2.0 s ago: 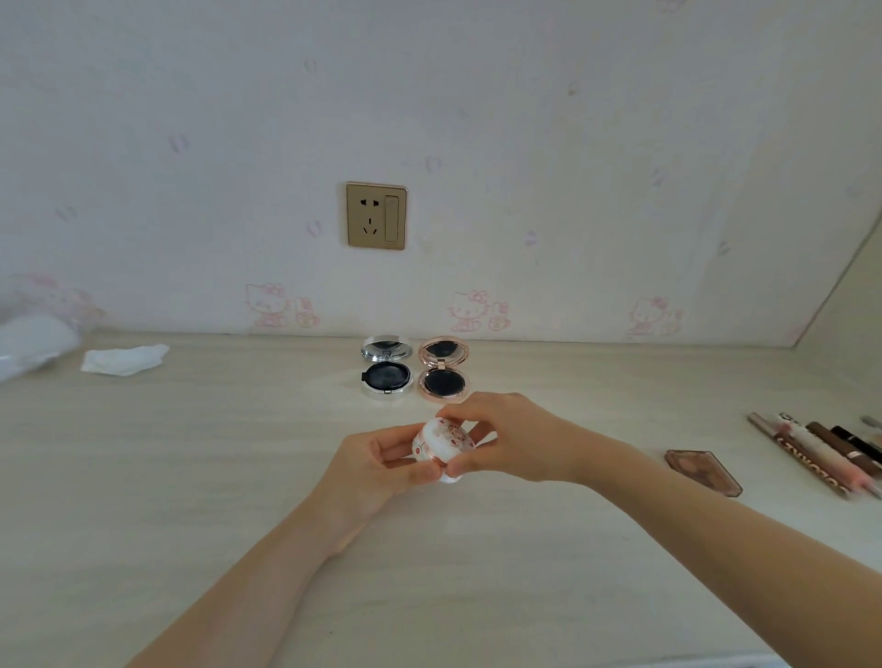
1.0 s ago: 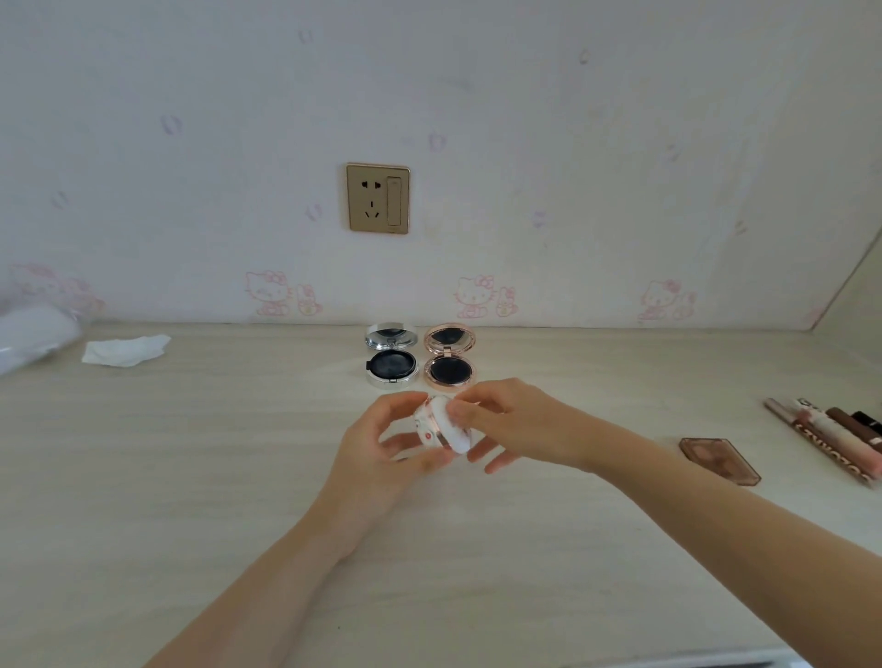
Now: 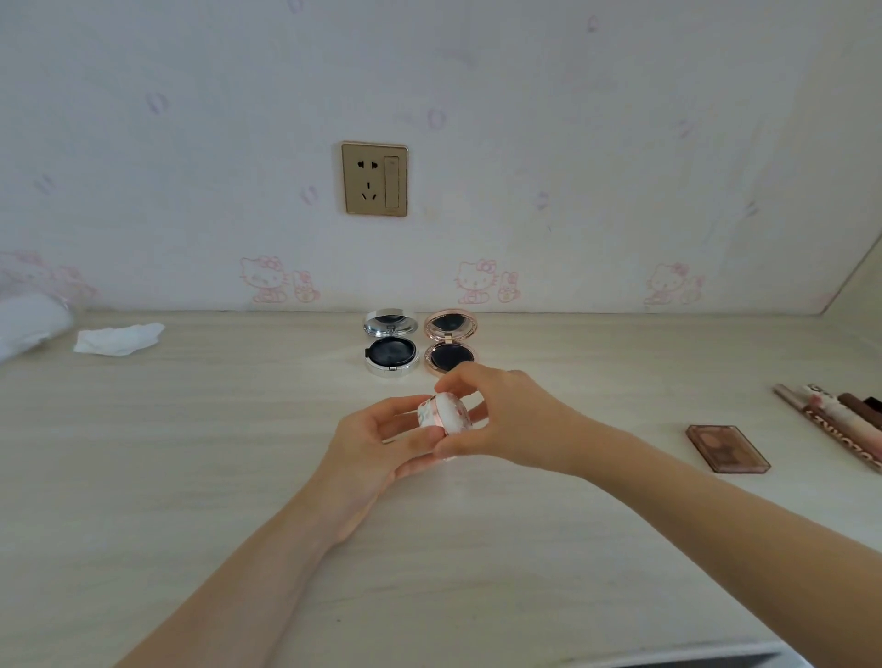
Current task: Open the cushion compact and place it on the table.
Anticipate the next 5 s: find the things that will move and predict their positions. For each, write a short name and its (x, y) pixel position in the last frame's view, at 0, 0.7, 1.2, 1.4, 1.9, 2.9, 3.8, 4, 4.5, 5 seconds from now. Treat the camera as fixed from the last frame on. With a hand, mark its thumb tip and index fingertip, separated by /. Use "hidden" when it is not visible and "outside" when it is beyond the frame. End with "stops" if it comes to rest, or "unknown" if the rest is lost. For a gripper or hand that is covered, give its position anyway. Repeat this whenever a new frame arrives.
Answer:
white floral round compact: (444, 416) (453, 427) (463, 444) (463, 443) (464, 442) (465, 436) (535, 384) (531, 372) (516, 350) (509, 348)
left hand: (439, 436)/(439, 405) (460, 446)/(444, 409) (470, 484)/(459, 428) (467, 486)/(457, 435) (468, 479)/(458, 428) (478, 473)/(460, 430) (548, 406)/(529, 385) (528, 407)/(511, 396) (510, 397)/(506, 368) (513, 384)/(502, 347)
right hand: (430, 452)/(431, 391) (451, 415)/(442, 379) (462, 401)/(450, 394) (458, 401)/(447, 387) (469, 388)/(447, 387) (487, 438)/(494, 394) (541, 402)/(553, 354) (537, 388)/(551, 344) (525, 369)/(523, 341) (514, 369)/(513, 355)

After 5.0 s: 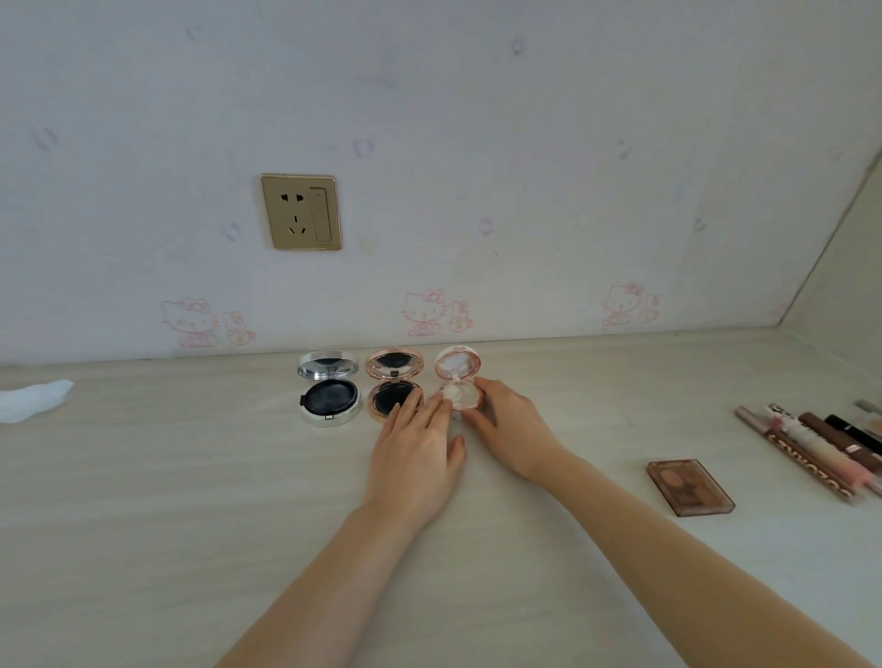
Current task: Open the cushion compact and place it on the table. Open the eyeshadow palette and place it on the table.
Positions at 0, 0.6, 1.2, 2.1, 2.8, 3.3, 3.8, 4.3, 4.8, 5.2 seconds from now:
brown four-shade eyeshadow palette: (690, 488) (690, 488) (690, 488) (689, 486) (664, 467) (570, 426) (411, 428) (365, 446) (347, 454) (344, 450)
left hand: (460, 428)/(449, 386) (460, 427)/(448, 382) (511, 455)/(511, 429) (712, 504)/(679, 440) (675, 496)/(653, 418) (553, 406)/(569, 400) (389, 417)/(423, 420) (336, 445)/(372, 441) (316, 443)/(358, 449) (311, 444)/(355, 450)
right hand: (463, 409)/(463, 392) (465, 406)/(473, 384) (553, 424)/(550, 387) (759, 503)/(748, 454) (679, 499)/(670, 428) (576, 460)/(570, 389) (403, 467)/(406, 385) (344, 488)/(348, 415) (343, 472)/(336, 412) (369, 417)/(347, 410)

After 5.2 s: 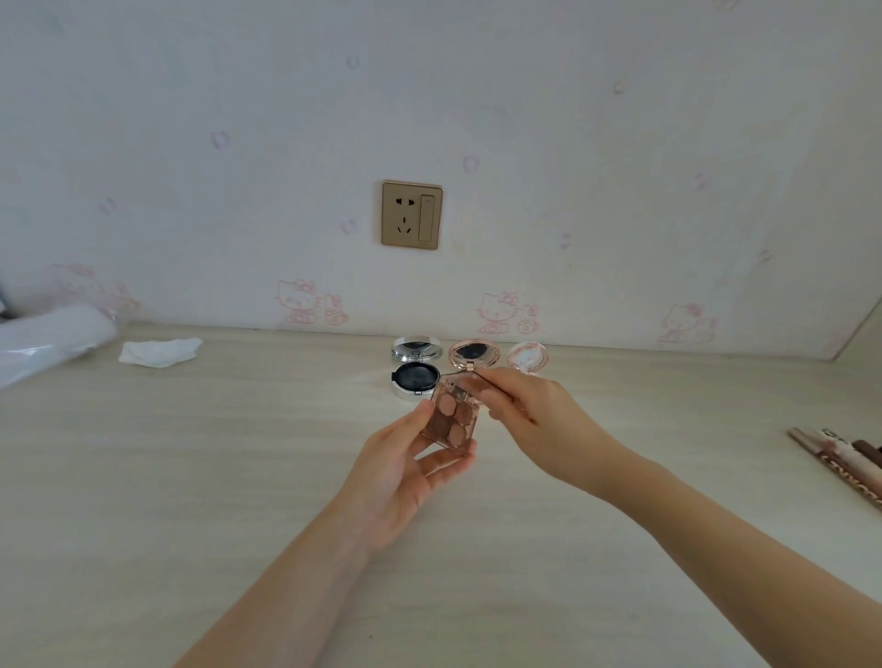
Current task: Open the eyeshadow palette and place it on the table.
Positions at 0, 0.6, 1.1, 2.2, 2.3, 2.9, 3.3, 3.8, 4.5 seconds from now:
brown four-shade eyeshadow palette: (451, 415) (446, 414) (442, 430) (420, 462) (419, 457) (418, 426) stops
left hand: (433, 403)/(462, 415) (427, 402)/(459, 412) (418, 454)/(420, 405) (411, 482)/(407, 458) (411, 477)/(408, 456) (404, 440)/(405, 424) (402, 439)/(406, 424) (425, 441)/(432, 417) (745, 498)/(747, 475)
right hand: (482, 388)/(459, 381) (488, 357)/(462, 357) (473, 374)/(448, 372) (454, 414)/(434, 397) (455, 413)/(432, 399) (446, 386)/(425, 372) (447, 386)/(428, 372) (490, 390)/(476, 372) (817, 508)/(788, 483)

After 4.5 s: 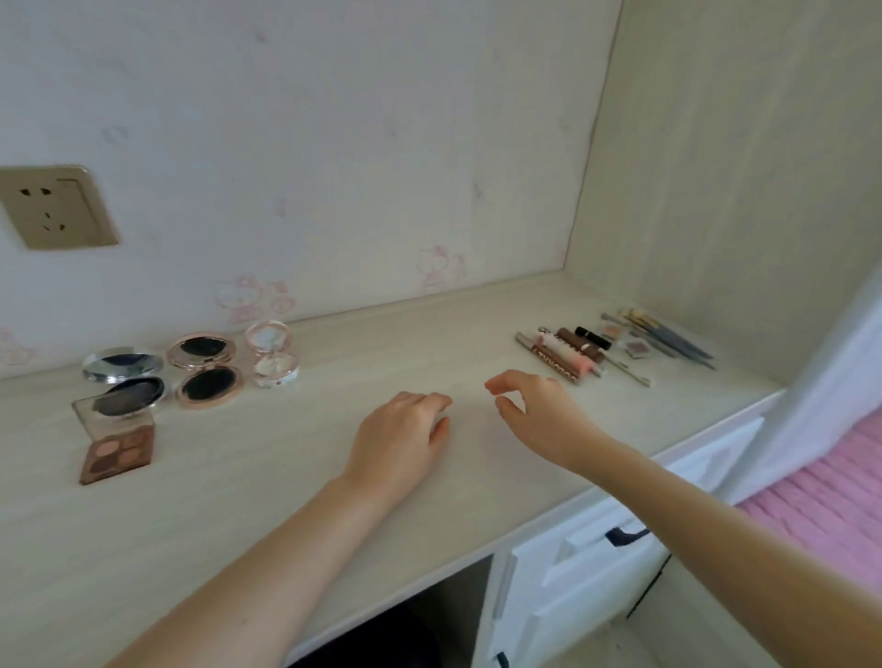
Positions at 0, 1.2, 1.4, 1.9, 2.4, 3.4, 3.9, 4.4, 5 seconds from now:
orange eyeshadow in clear square case: (613, 332) hidden hidden (622, 310) (581, 292) (270, 424) (210, 453) (180, 477) (178, 491)
left hand: (444, 410)/(451, 389) (611, 317)/(595, 316) (608, 320)/(597, 323) (611, 299)/(618, 297) (579, 279)/(590, 297) (269, 404)/(306, 413) (203, 433)/(246, 436) (178, 462)/(200, 469) (170, 516)/(182, 512)
right hand: (500, 397)/(486, 384) (617, 325)/(623, 330) (618, 323)/(618, 333) (620, 318)/(631, 307) (578, 309)/(586, 285) (305, 414)/(288, 394) (268, 397)/(244, 405) (220, 423)/(207, 423) (206, 438)/(196, 445)

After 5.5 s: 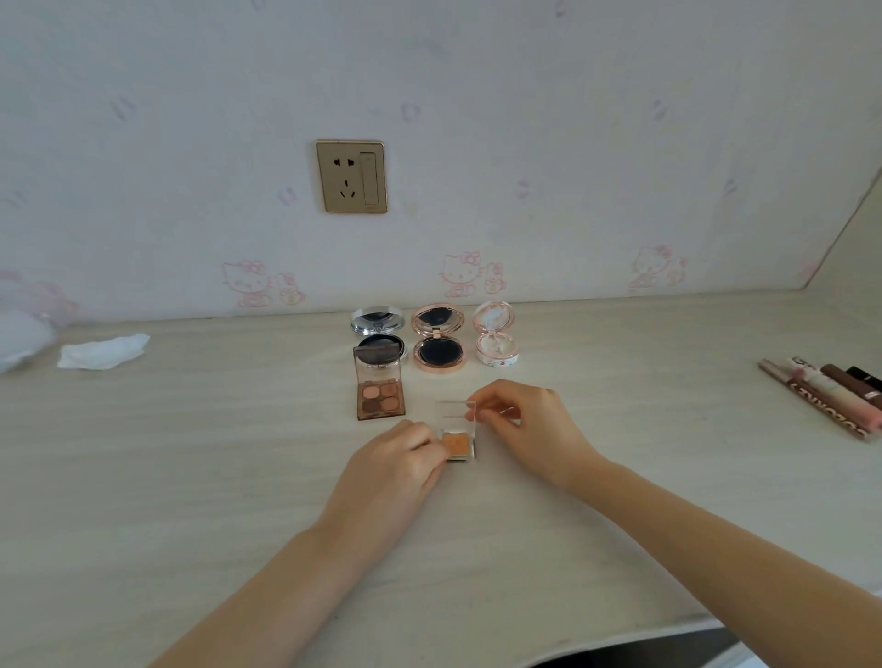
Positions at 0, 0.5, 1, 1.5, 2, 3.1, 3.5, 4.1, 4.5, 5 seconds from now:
orange eyeshadow in clear square case: (456, 445) (450, 407) (449, 400) stops
pink glitter eyeshadow in clear square case: outside outside outside outside outside outside outside outside (830, 394) (634, 424)
left hand: (444, 456)/(444, 462) (440, 415)/(438, 422) (435, 415)/(439, 415) (447, 413)/(453, 411) (635, 430)/(638, 425) outside outside outside (816, 380)/(816, 376) (620, 415)/(634, 404)
right hand: (486, 411)/(469, 406) (470, 375)/(459, 368) (460, 366)/(453, 356) (508, 371)/(499, 358) (715, 418)/(698, 396) outside outside outside (816, 415)/(819, 367) (619, 448)/(625, 407)

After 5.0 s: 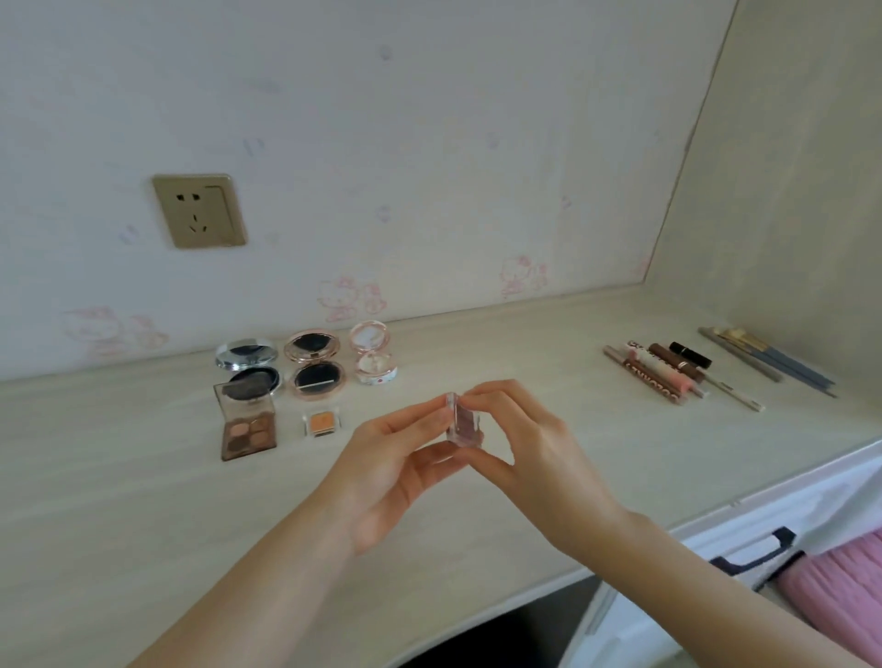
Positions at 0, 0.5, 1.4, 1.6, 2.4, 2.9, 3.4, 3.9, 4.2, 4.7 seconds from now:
pink glitter eyeshadow in clear square case: (463, 421) (346, 456) (316, 475) (311, 473) (336, 488) (347, 489) (351, 490) (356, 487) (378, 443) (385, 403)
left hand: (451, 415)/(469, 403) (349, 451)/(375, 433) (322, 466)/(355, 453) (316, 456)/(351, 448) (355, 512)/(354, 481) (356, 507)/(367, 498) (359, 505)/(368, 496) (360, 502)/(370, 495) (373, 460)/(377, 462) (375, 430)/(380, 431)
right hand: (456, 446)/(461, 407) (361, 480)/(367, 438) (382, 443)/(367, 432) (378, 439)/(362, 428) (380, 449)/(364, 438) (380, 453)/(369, 442) (386, 451)/(377, 451) (393, 492)/(394, 437) (408, 448)/(404, 415) (408, 410)/(401, 403)

